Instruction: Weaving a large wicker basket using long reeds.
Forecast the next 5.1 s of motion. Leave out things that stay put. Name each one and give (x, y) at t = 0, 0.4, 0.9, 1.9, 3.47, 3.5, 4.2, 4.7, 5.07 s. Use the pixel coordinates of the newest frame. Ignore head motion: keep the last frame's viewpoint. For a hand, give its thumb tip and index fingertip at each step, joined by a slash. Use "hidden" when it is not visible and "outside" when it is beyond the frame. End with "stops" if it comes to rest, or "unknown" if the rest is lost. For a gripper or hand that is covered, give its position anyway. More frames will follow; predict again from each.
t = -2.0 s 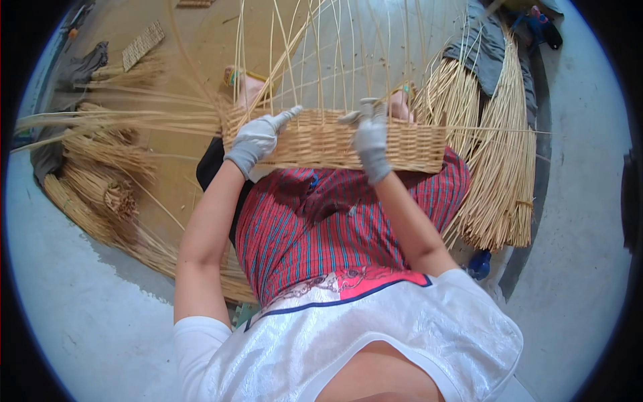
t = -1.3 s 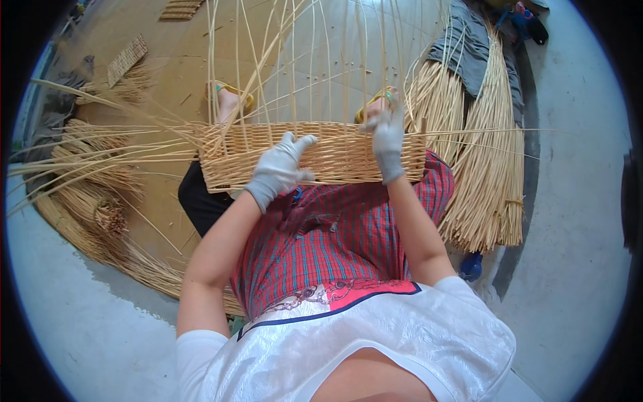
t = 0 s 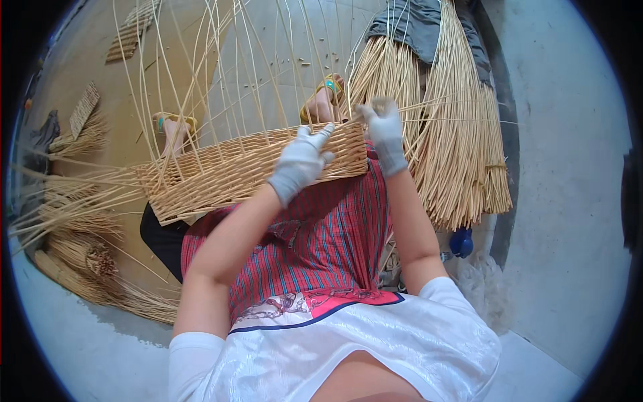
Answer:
left hand: (326, 152)/(331, 123) (325, 149)/(323, 126) (293, 151)/(288, 127) (178, 205)/(162, 189) (196, 165)/(202, 167) (196, 165)/(202, 167) (226, 153)/(225, 160) (260, 142)/(258, 146) (265, 139)/(263, 145)
right hand: (357, 102)/(365, 88) (384, 116)/(388, 105) (334, 129)/(344, 108) (169, 117)/(170, 129) (223, 118)/(224, 105) (237, 124)/(237, 117) (214, 91)/(209, 70) (299, 122)/(305, 119) (306, 107)/(310, 86)

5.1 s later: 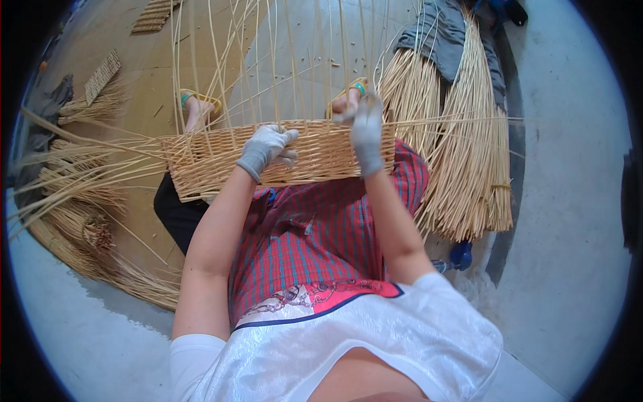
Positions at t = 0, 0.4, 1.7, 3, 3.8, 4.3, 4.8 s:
wicker basket with long reeds: (281, 156) (282, 155) (285, 158) (284, 156) (213, 177) (218, 176) (223, 182)
left hand: (295, 130)/(291, 135) (335, 127)/(325, 127) (369, 151)/(368, 125) (420, 92)/(406, 50) (176, 163)/(166, 155) (163, 162)/(169, 147) (167, 156)/(166, 148)
right hand: (339, 105)/(346, 86) (361, 99)/(365, 89) (431, 100)/(423, 100) (377, 114)/(388, 114) (140, 137)/(148, 125) (142, 109)/(160, 126) (134, 123)/(154, 135)

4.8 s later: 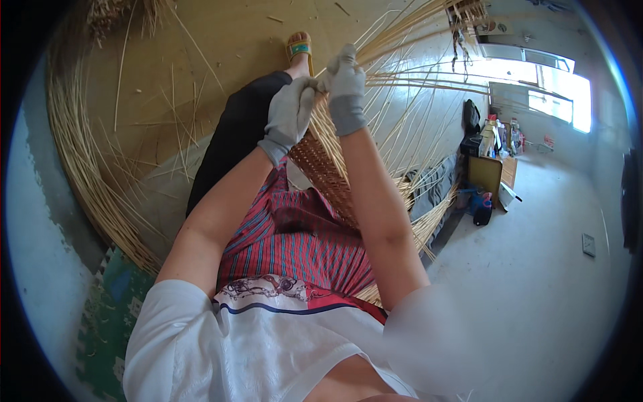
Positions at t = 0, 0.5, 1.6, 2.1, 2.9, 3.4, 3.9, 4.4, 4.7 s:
wicker basket with long reeds: (330, 169) (337, 161) (353, 178) (349, 159) (346, 172) (328, 171) (322, 182) (337, 182) (328, 180)
left hand: (317, 93)/(316, 84) (323, 100)/(322, 83) (312, 89)/(317, 95) (336, 56)/(340, 65) (313, 96)/(307, 82) (300, 101)/(287, 75) (288, 108)/(286, 83) (283, 155)/(312, 116) (274, 157)/(311, 109)
right hand: (346, 45)/(329, 67) (358, 28)/(343, 53) (358, 59)/(335, 78) (382, 50)/(352, 80) (360, 158)/(352, 151) (371, 87)/(375, 84) (288, 118)/(283, 131) (295, 146)/(326, 120) (281, 162)/(306, 126)

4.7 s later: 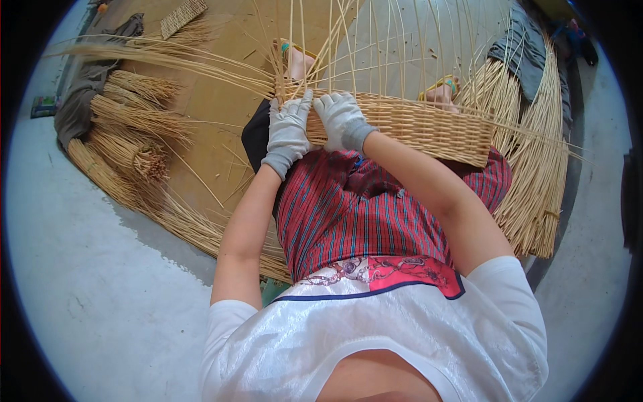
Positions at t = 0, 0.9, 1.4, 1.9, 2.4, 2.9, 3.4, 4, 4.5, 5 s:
wicker basket with long reeds: (382, 127) (386, 116) (387, 111) (388, 117) (391, 116) (394, 120) (399, 121) (410, 125) (402, 122) (381, 111)
left hand: (321, 146)/(308, 91) (318, 138)/(314, 112) (343, 103)/(339, 113) (353, 94)/(335, 86) (386, 114)/(382, 118) (400, 99)/(376, 82) (433, 117)/(425, 122) (466, 123)/(457, 101) (462, 117)/(451, 119) (297, 126)/(280, 123)
right hand: (325, 146)/(321, 103) (411, 143)/(415, 130) (381, 63)/(382, 44) (431, 130)/(430, 125) (429, 88)/(433, 80) (459, 133)/(457, 128) (453, 86)/(464, 67) (499, 141)/(501, 132) (516, 120)/(520, 110) (445, 130)/(455, 116)

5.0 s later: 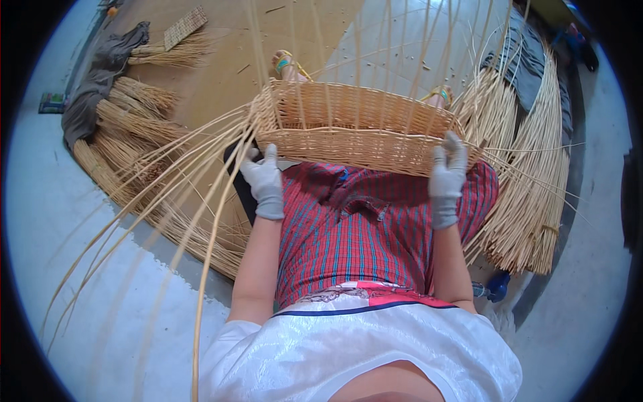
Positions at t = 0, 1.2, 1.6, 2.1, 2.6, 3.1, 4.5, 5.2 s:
wicker basket with long reeds: (362, 127) (366, 129) (359, 128) (364, 129) (362, 127) (365, 126) (373, 131) (388, 142)
left hand: (280, 140)/(265, 138) (260, 146)/(251, 129) (264, 148)/(257, 142) (294, 134)/(287, 113) (299, 119)/(297, 122) (315, 105)/(309, 96) (388, 121)/(385, 121) (443, 130)/(439, 108)
right hand: (429, 145)/(439, 130) (216, 56)/(242, 27) (359, 115)/(340, 135) (376, 134)/(373, 130) (377, 117)/(370, 109) (398, 134)/(402, 131) (450, 136)/(453, 125) (492, 151)/(494, 148)

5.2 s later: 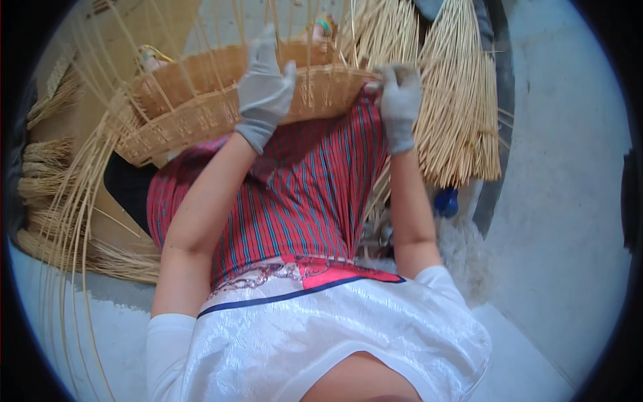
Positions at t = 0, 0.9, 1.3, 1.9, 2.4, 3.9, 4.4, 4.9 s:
wicker basket with long reeds: (241, 98) (214, 97) (183, 103) (202, 91) (185, 102) (215, 92) (218, 92) (226, 95)
left hand: (301, 59)/(285, 35) (107, 188)/(108, 180) (105, 183)/(89, 171) (140, 136)/(123, 126) (142, 131)/(129, 125) (159, 83)/(147, 85) (223, 83)/(223, 84) (272, 66)/(264, 76)
right hand: (384, 63)/(385, 60) (150, 219)/(136, 216) (173, 260)/(178, 246) (205, 87)/(202, 78) (99, 83)/(100, 72) (222, 91)/(218, 96) (249, 32)/(257, 1) (285, 32)/(291, 5)

